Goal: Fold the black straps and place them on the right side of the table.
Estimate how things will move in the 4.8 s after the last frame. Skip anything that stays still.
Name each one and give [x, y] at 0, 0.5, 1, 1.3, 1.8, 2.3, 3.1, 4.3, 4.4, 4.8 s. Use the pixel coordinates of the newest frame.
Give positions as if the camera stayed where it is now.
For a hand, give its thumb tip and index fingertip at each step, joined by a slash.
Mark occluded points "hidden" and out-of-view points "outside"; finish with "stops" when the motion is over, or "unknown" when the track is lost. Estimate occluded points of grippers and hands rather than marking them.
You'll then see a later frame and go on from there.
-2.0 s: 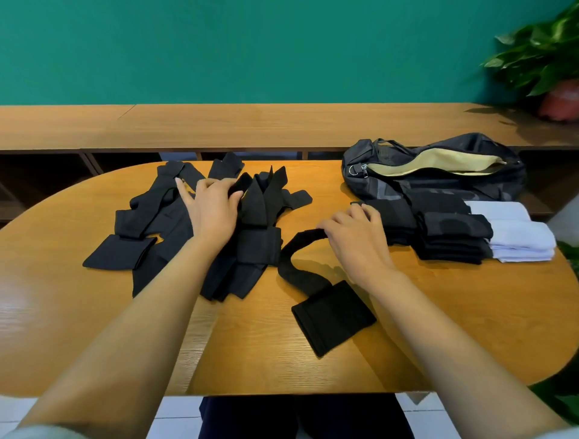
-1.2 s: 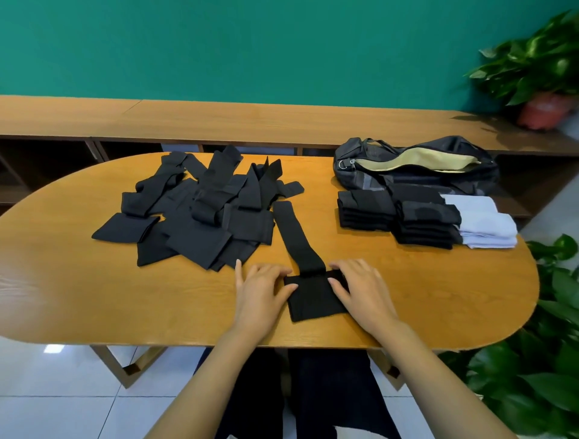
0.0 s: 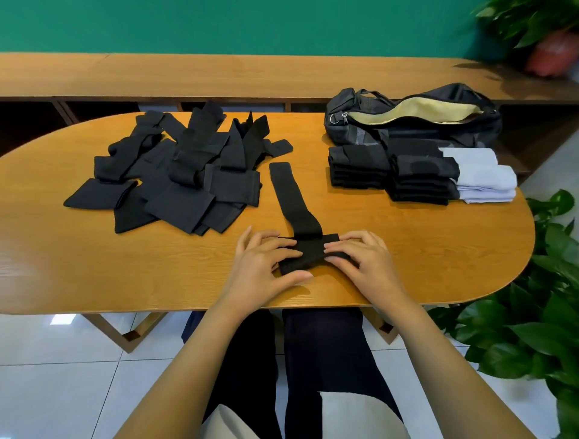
black wrist strap: [308, 245] [308, 246] [306, 238] [304, 229] [300, 234] [299, 234] [300, 242] [302, 233] [301, 234] [303, 239]
left hand: [310, 270]/[302, 249] [294, 250]/[280, 260] [285, 244]/[283, 241] [279, 242]/[274, 226] [282, 246]/[274, 226] [297, 251]/[292, 235] [293, 252]/[291, 246] [275, 239]/[267, 218] [275, 239]/[266, 218] [289, 245]/[274, 219]
right hand: [329, 255]/[325, 244] [323, 256]/[325, 240] [322, 243]/[326, 237] [324, 242]/[332, 233] [320, 240]/[333, 214] [312, 254]/[310, 235] [313, 254]/[312, 238] [329, 237]/[330, 233] [329, 237]/[330, 232] [329, 236]/[328, 221]

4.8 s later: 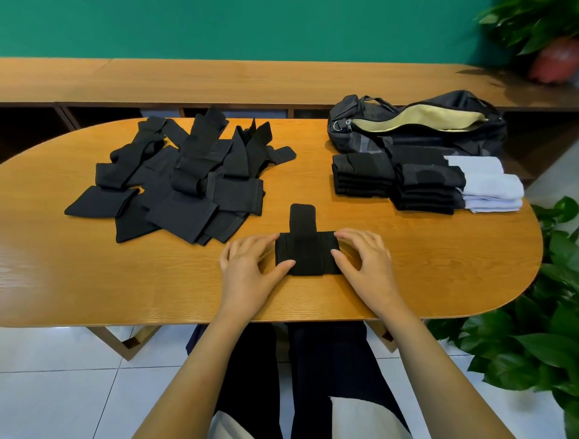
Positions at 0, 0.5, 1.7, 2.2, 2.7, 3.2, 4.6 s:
black wrist strap: [307, 250] [306, 247] [310, 246] [309, 252] [306, 247] [368, 210] [371, 211]
black wrist strap: [237, 194] [237, 194] [237, 194] [237, 194] [237, 194] [237, 194] [257, 210]
left hand: [293, 257]/[277, 229] [298, 261]/[295, 241] [288, 254]/[279, 231] [287, 253]/[268, 220] [267, 240]/[264, 225] [264, 240]/[263, 226] [216, 238]/[208, 219]
right hand: [334, 247]/[333, 232] [317, 265]/[320, 234] [334, 252]/[338, 229] [340, 244]/[346, 219] [294, 267]/[298, 252] [350, 228]/[363, 209] [275, 239]/[278, 232]

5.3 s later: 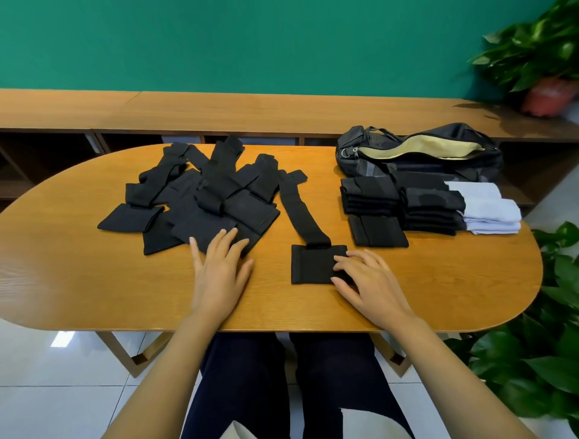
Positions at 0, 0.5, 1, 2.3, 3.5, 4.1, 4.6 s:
black wrist strap: [316, 253] [321, 257] [321, 263] [316, 250] [312, 258] [313, 262] [315, 265]
left hand: [250, 260]/[244, 240] [313, 278]/[312, 265] [320, 285]/[309, 275] [296, 263]/[290, 260] [313, 278]/[309, 263] [319, 279]/[309, 260] [309, 272]/[304, 267]
right hand: [334, 276]/[334, 270] [338, 273]/[338, 259] [342, 271]/[335, 268] [341, 261]/[345, 252] [332, 267]/[327, 261] [332, 267]/[326, 267] [324, 271]/[328, 261]

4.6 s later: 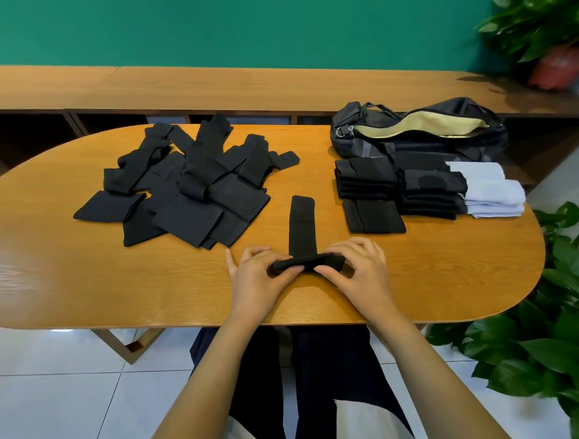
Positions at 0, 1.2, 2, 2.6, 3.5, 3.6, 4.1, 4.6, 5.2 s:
black wrist strap: [305, 256] [307, 253] [308, 259] [305, 253] [306, 247] [308, 249] [306, 252] [298, 250] [314, 224]
left hand: [300, 263]/[295, 257] [283, 254]/[271, 238] [306, 264]/[295, 241] [307, 267]/[299, 252] [291, 257]/[274, 234] [293, 258]/[270, 226] [302, 268]/[290, 239] [307, 268]/[288, 245] [284, 245]/[266, 222]
right hand: [316, 261]/[320, 250] [331, 252]/[338, 232] [335, 250]/[330, 239] [321, 263]/[317, 250] [333, 253]/[335, 241] [333, 252]/[338, 235] [335, 250]/[335, 235] [317, 264]/[312, 267] [316, 253]/[325, 235]

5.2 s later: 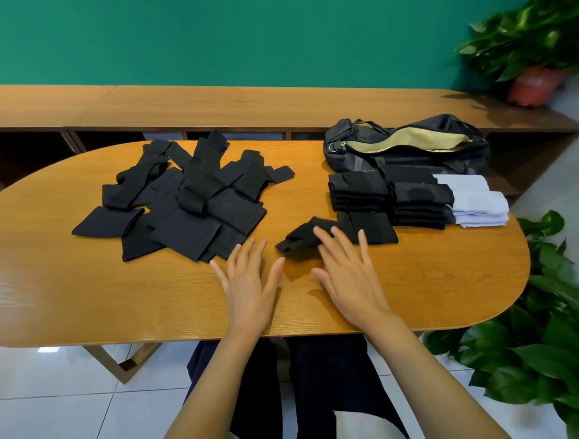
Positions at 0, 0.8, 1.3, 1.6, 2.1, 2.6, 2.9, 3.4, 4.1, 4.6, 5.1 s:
black wrist strap: [309, 236] [364, 220] stops
black wrist strap: [237, 210] [237, 210] [237, 210] [237, 210] [254, 211] [280, 230] [270, 225] [269, 222] [314, 239] [297, 270] [295, 267]
left hand: [282, 257]/[264, 235] [274, 258]/[268, 244] [235, 248]/[227, 234] [232, 251]/[223, 235] [230, 251]/[224, 236] [231, 252]/[225, 238] [221, 224]/[223, 223] [244, 208]/[250, 190] [226, 202]/[223, 187] [260, 225]/[260, 210] [285, 271]/[277, 241]
right hand: [312, 265]/[321, 246] [344, 250]/[357, 246] [287, 242]/[293, 230] [242, 244]/[238, 235] [261, 243]/[269, 223] [297, 263]/[298, 247] [282, 224]/[285, 221] [263, 201]/[272, 192] [308, 213]/[300, 200] [294, 255]/[291, 226] [295, 253]/[293, 227]

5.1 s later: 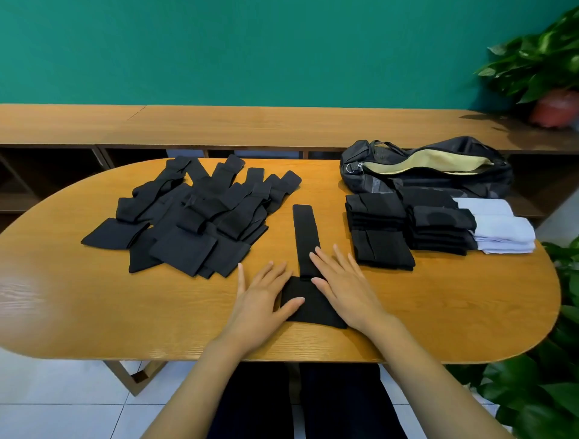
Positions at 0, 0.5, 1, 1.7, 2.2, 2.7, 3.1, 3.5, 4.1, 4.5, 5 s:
black wrist strap: [311, 290] [307, 277] [309, 283] [313, 278] [311, 272] [309, 274] [307, 278] [308, 278] [309, 285] stops
left hand: [302, 295]/[294, 262] [302, 302]/[297, 273] [306, 311]/[299, 288] [301, 292]/[292, 288] [290, 286]/[278, 265] [289, 287]/[278, 263] [304, 298]/[295, 275] [306, 296]/[299, 275] [308, 302]/[303, 291] [302, 294]/[297, 288] [298, 289]/[289, 285]
right hand: [312, 276]/[311, 249] [321, 296]/[318, 279] [324, 293]/[321, 290] [332, 285]/[335, 281] [333, 285]/[341, 264] [330, 287]/[340, 257] [328, 286]/[328, 272] [319, 298]/[318, 275] [327, 290]/[320, 286] [325, 293]/[324, 282] [325, 293]/[328, 279]

